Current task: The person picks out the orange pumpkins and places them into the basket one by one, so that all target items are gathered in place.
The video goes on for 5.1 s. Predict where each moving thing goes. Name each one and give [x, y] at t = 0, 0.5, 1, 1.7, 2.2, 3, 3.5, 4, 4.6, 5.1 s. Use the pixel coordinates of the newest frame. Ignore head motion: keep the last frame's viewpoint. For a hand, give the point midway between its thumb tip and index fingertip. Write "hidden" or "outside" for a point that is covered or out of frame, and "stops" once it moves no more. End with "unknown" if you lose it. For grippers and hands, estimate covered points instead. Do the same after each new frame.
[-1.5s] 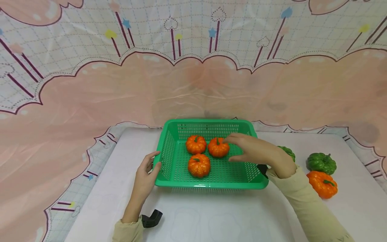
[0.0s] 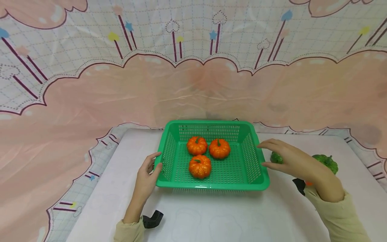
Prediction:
orange pumpkin: [310, 184] [310, 184] [310, 184] [310, 184] [310, 184] [310, 184] [310, 184] [320, 185] [318, 184] [315, 184]
right hand: [256, 157] [266, 159] [274, 161] [287, 163] [297, 167] [305, 175] [307, 178] [309, 183] [308, 184] [305, 183]

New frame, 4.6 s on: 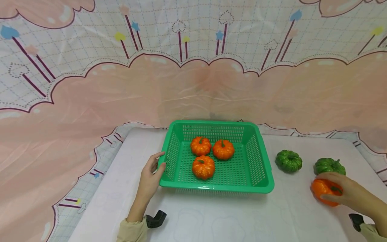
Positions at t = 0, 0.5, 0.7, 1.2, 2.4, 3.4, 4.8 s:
orange pumpkin: [327, 191] [325, 190] [323, 188] [316, 183] [299, 173] [289, 166] [270, 163]
right hand: [314, 187] [311, 187] [308, 185] [301, 180] [284, 171] [276, 165] [258, 164]

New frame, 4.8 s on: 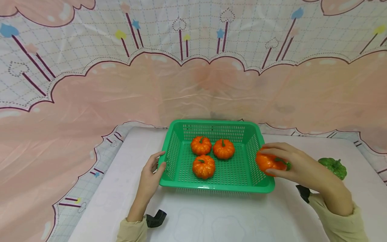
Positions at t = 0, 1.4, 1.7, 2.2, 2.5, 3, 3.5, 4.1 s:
orange pumpkin: [272, 162] [249, 160] [246, 160] [242, 161] [239, 162] [235, 162] [232, 162] [231, 165]
right hand: [258, 163] [236, 161] [233, 161] [229, 162] [226, 163] [223, 163] [221, 163] [219, 166]

